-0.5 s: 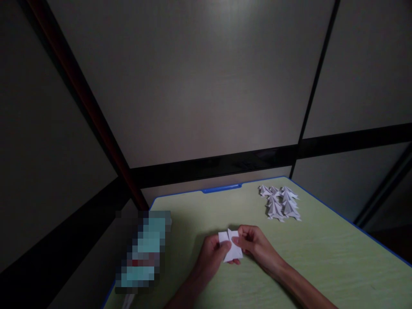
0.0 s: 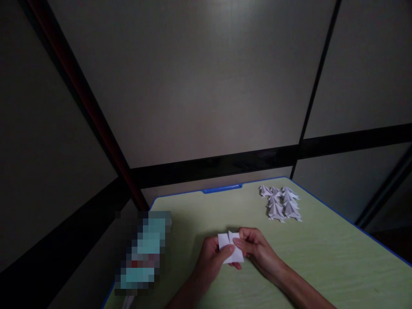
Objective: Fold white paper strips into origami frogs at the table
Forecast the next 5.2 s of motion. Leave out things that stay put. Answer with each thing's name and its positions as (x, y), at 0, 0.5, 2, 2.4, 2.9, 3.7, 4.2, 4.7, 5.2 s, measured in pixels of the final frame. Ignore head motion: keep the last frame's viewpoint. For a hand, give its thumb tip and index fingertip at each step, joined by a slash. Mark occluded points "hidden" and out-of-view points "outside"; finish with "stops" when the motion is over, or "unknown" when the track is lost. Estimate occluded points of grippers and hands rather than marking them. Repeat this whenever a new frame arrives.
partly folded white origami paper: (230, 247) (230, 246) (227, 244) (221, 237) (230, 238) (227, 239) (230, 249) (229, 249) (234, 255)
left hand: (237, 245)/(242, 251) (234, 243)/(239, 245) (231, 239)/(234, 242) (224, 233)/(227, 230) (230, 238)/(231, 235) (227, 237)/(231, 239) (232, 244)/(232, 247) (230, 243)/(232, 246) (235, 250)/(237, 255)
right hand: (235, 241)/(245, 250) (234, 239)/(239, 246) (235, 238)/(243, 246) (240, 229)/(243, 236) (235, 231)/(239, 236) (234, 239)/(234, 231) (236, 249)/(234, 246) (237, 247)/(234, 244) (236, 247)/(238, 247)

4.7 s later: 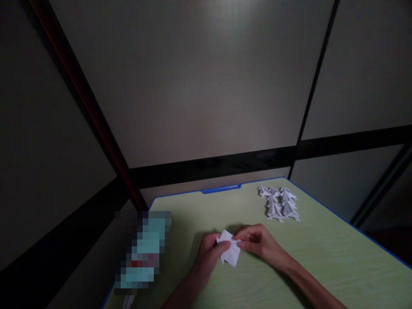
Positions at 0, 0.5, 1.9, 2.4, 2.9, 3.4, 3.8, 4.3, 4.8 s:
partly folded white origami paper: (229, 248) (234, 254) (231, 250) (230, 248) (230, 249) (230, 251) (231, 246) (227, 238) (226, 238)
left hand: (231, 242)/(232, 245) (235, 249)/(237, 254) (234, 244)/(235, 252) (234, 241)/(234, 250) (234, 243)/(236, 247) (236, 244)/(235, 250) (234, 238)/(236, 248) (233, 238)/(233, 238) (233, 239)/(233, 237)
right hand: (237, 245)/(234, 243) (236, 245)/(238, 246) (232, 234)/(236, 240) (233, 242)/(238, 245) (234, 233)/(239, 246) (232, 241)/(240, 249) (234, 232)/(238, 244) (231, 239)/(238, 236) (231, 240)/(235, 241)

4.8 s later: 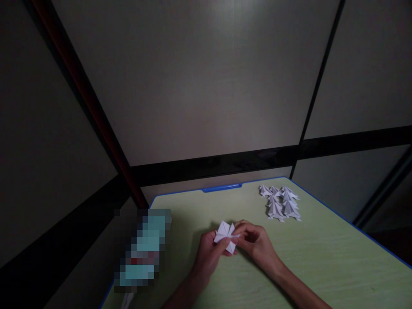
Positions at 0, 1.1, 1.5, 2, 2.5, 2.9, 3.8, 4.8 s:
left hand: (232, 238)/(233, 236) (233, 238)/(234, 241) (230, 234)/(231, 236) (229, 234)/(231, 235) (229, 237)/(230, 240) (230, 237)/(232, 242) (224, 230)/(228, 234) (231, 235)/(232, 247)
right hand: (231, 240)/(235, 241) (232, 243)/(240, 248) (234, 237)/(239, 244) (233, 239)/(239, 246) (228, 244)/(236, 247) (231, 245)/(238, 250) (235, 233)/(242, 245) (232, 235)/(230, 249)

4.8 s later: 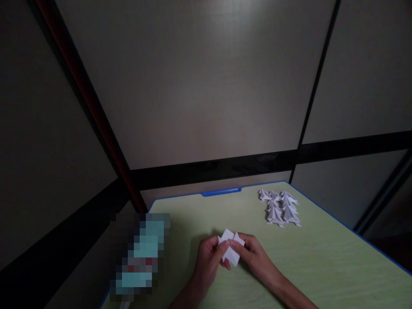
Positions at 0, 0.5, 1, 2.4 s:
left hand: (230, 241)/(231, 253) (229, 240)/(229, 250) (231, 241)/(231, 251) (219, 251)/(231, 243)
right hand: (232, 241)/(229, 255) (232, 242)/(236, 253) (234, 237)/(241, 251) (238, 251)/(232, 257)

